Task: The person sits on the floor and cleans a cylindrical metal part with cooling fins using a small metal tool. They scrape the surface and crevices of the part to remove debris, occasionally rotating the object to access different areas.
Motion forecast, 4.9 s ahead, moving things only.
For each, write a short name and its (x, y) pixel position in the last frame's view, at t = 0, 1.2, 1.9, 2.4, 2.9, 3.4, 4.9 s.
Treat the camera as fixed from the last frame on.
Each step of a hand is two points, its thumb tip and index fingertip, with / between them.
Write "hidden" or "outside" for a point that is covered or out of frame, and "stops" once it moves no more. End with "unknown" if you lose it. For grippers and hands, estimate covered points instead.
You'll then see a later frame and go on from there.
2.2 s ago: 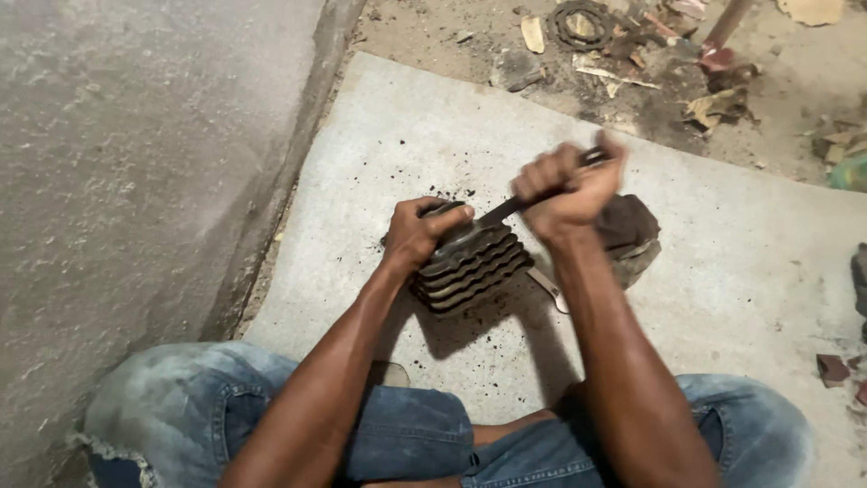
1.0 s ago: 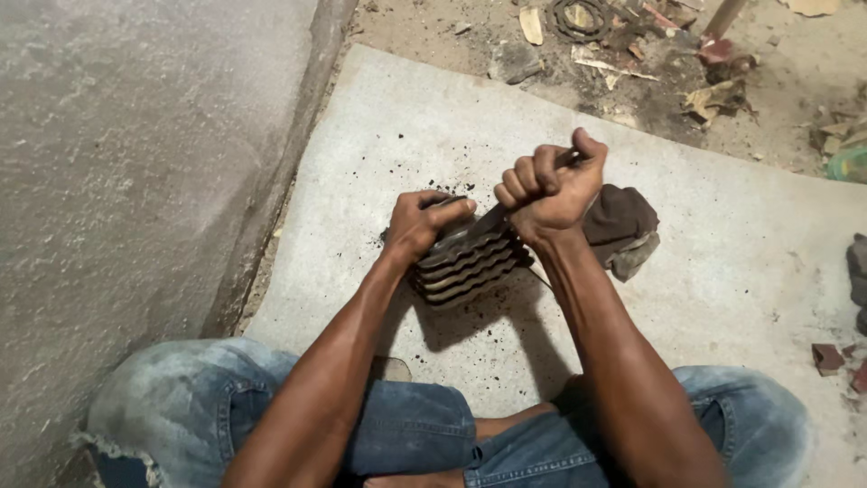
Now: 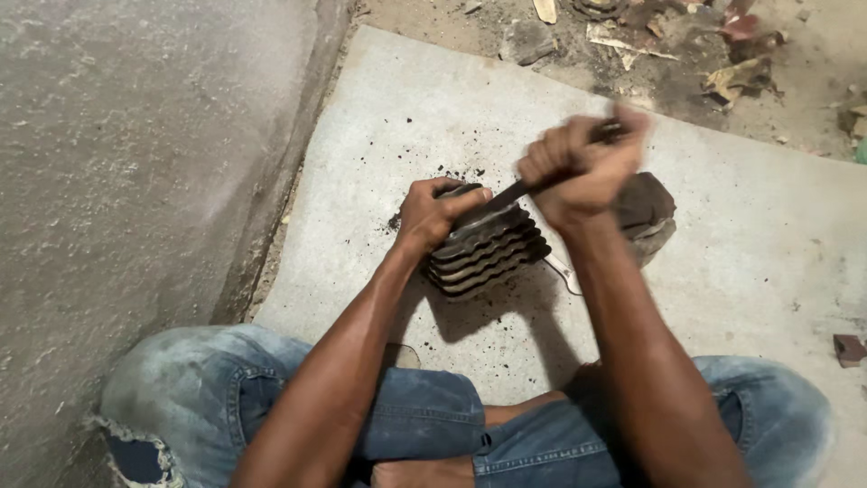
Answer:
flat metal scraper blade: (545, 172) (566, 171) (488, 197) (512, 188) (474, 174) (479, 190) (558, 185)
right hand: (631, 103)/(591, 161) (648, 100)/(611, 166) (492, 144)/(500, 207) (530, 113)/(524, 180) (459, 119)/(486, 173) (469, 160)/(495, 198) (653, 117)/(598, 172)

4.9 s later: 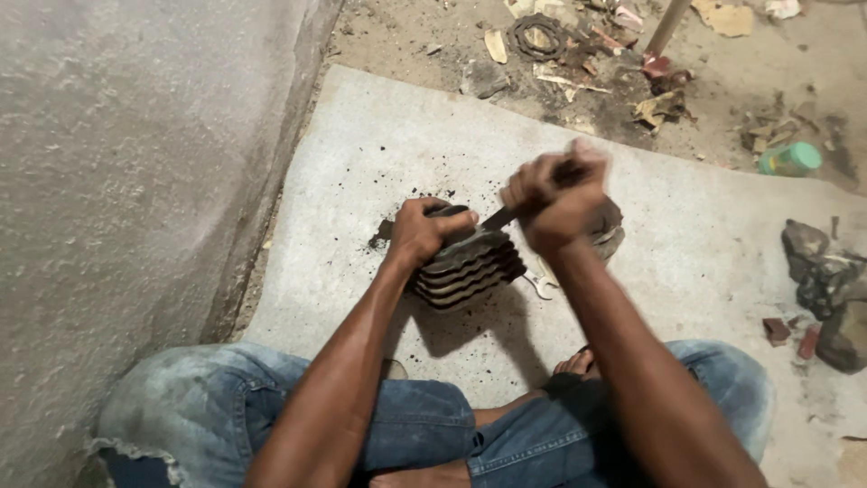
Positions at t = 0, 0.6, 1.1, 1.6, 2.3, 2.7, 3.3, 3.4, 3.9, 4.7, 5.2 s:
flat metal scraper blade: (527, 199) (536, 204) (530, 213) (559, 189) (555, 193) (504, 221) (477, 222) (487, 209) (484, 216) (499, 219) (517, 231)
left hand: (469, 215)/(460, 218) (473, 219)/(462, 222) (473, 216)/(464, 218) (472, 220)/(459, 223) (467, 219)/(457, 223) (470, 217)/(459, 222) (456, 219)/(452, 214) (452, 220)/(448, 218) (466, 224)/(459, 224) (468, 217)/(458, 220) (463, 217)/(452, 221)
right hand: (598, 140)/(559, 186) (588, 151)/(557, 193) (603, 152)/(577, 196) (639, 139)/(595, 185) (637, 148)/(584, 189) (546, 159)/(528, 210) (522, 159)/(501, 210) (562, 140)/(535, 199) (533, 143)/(520, 201) (549, 156)/(530, 212) (536, 205)/(527, 202)

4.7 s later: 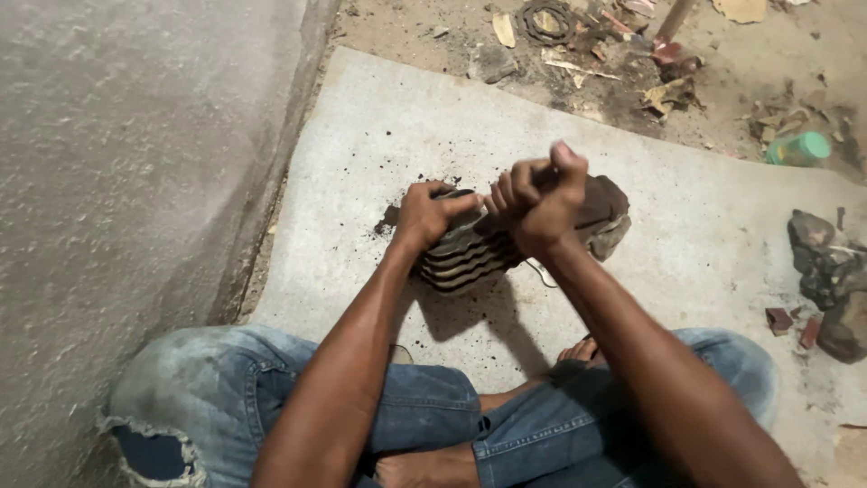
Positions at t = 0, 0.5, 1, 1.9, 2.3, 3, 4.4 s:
finned metal engine cylinder: (465, 248) (467, 247) (460, 251) (465, 229) (465, 229) (476, 232) (477, 237)
flat metal scraper blade: (513, 202) (529, 216) (517, 257) (499, 304) stops
silver open-ended wrench: (532, 264) (532, 264) (530, 251) (526, 235) (530, 212) (551, 192) (528, 232)
left hand: (477, 202)/(466, 205) (472, 202)/(460, 207) (473, 205)/(461, 209) (470, 281)/(441, 180) (440, 268)/(458, 170) (515, 247)/(443, 157) (498, 263)/(454, 161)
right hand: (564, 139)/(543, 197) (547, 191)/(538, 187) (511, 247)/(502, 215) (531, 242)/(533, 241) (544, 223)/(541, 234) (557, 214)/(543, 189) (542, 248)/(525, 229)

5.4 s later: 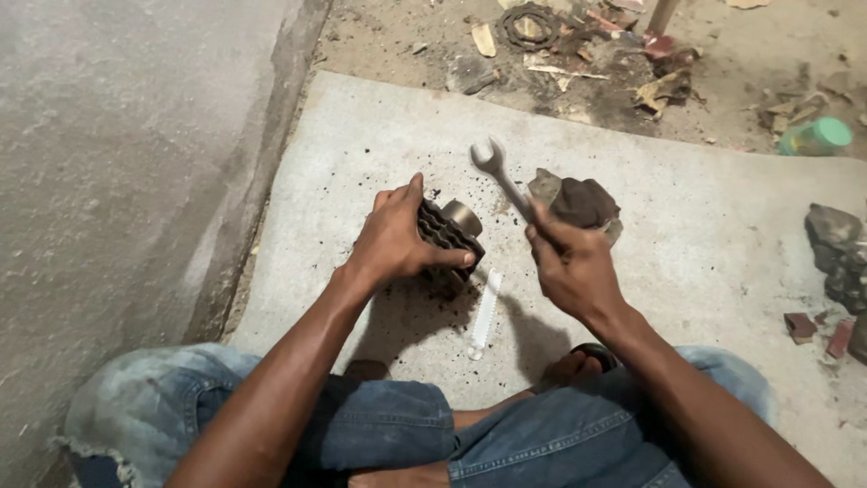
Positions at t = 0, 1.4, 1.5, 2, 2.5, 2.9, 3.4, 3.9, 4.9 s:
silver open-ended wrench: (520, 202) (530, 203) (499, 248) (524, 216) (526, 208) (500, 245) (490, 241) (471, 230) (479, 230)
left hand: (469, 270)/(410, 180) (468, 270)/(408, 189) (470, 270)/(408, 187) (469, 270)/(407, 190) (472, 270)/(409, 191) (471, 270)/(407, 190) (470, 271)/(405, 190) (465, 276)/(392, 181) (467, 276)/(398, 185)
right hand: (527, 241)/(515, 223) (539, 241)/(521, 235) (531, 260)/(515, 254) (535, 243)/(519, 216) (537, 249)/(518, 233) (524, 260)/(509, 243) (514, 254)/(498, 242) (500, 235)/(483, 229) (513, 231)/(492, 221)

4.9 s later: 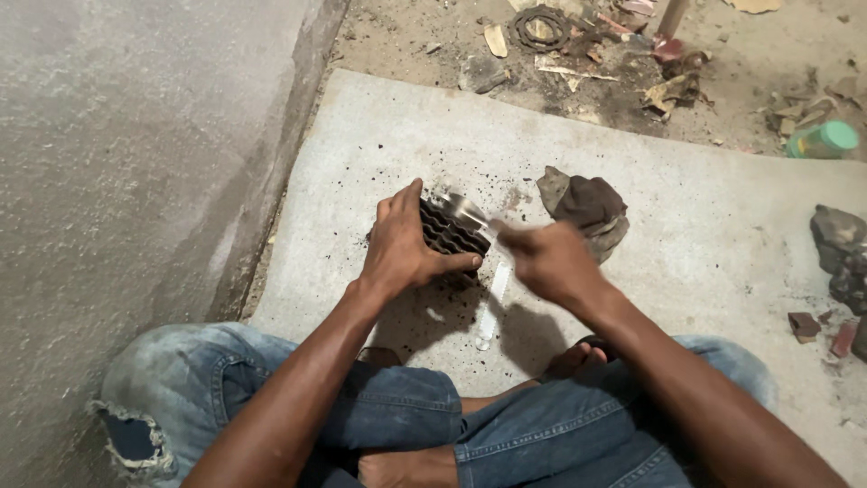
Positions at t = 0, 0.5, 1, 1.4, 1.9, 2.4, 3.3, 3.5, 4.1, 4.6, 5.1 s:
finned metal engine cylinder: (452, 236) (450, 238) (449, 238) (447, 241) (447, 241) (447, 243) (440, 251) (436, 251) (439, 253) (435, 255) (444, 256)
flat metal scraper blade: (493, 305) (493, 305) (493, 305) (493, 305) (493, 305) (493, 305) (488, 319) (496, 316) (501, 320) (524, 251) (453, 171)
silver open-ended wrench: (488, 226) (503, 212) (517, 218) (519, 232) (519, 230) (516, 235) (518, 242) stops
left hand: (476, 270)/(410, 185) (474, 270)/(408, 188) (477, 270)/(409, 189) (474, 271)/(408, 190) (473, 267)/(408, 191) (474, 273)/(409, 193) (442, 299)/(415, 195) (441, 298)/(413, 193) (442, 299)/(416, 196) (436, 232)/(407, 195) (416, 213)/(421, 208)
right hand: (520, 226)/(500, 217) (516, 227)/(500, 213) (530, 236)/(516, 227) (539, 249)/(523, 241) (532, 249)/(522, 236) (534, 257)/(522, 242) (505, 299)/(483, 284) (500, 303)/(501, 298) (520, 320)/(513, 310) (539, 259)/(526, 242) (443, 196)/(447, 179)

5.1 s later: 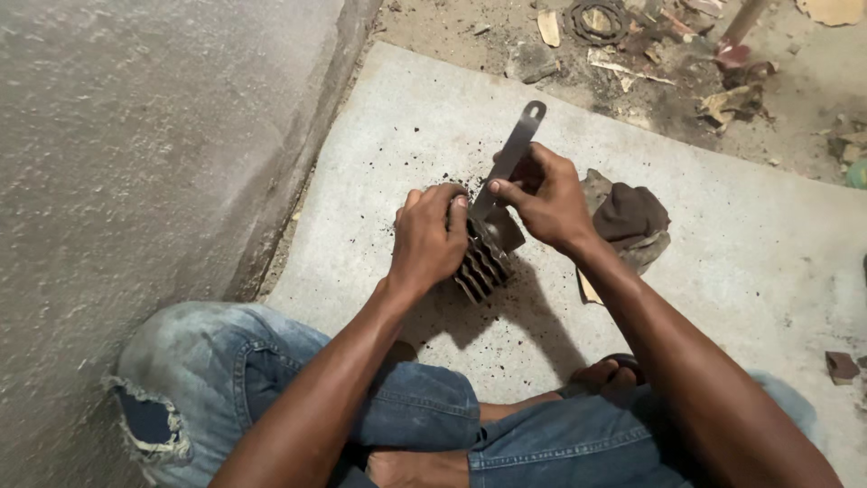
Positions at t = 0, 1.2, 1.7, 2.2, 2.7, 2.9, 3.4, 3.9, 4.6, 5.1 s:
flat metal scraper blade: (508, 160) (466, 177) (470, 186) (480, 208) (492, 208) (518, 256) (518, 265) (496, 208) (498, 213) (574, 184)
right hand: (493, 186)/(498, 168) (489, 209)/(485, 214) (498, 211)/(482, 212) (497, 213)/(477, 210) (493, 206)/(491, 214) (521, 248)/(503, 246) (534, 274)/(507, 275) (520, 229)/(497, 223) (519, 236)/(500, 229) (533, 224)/(535, 233)

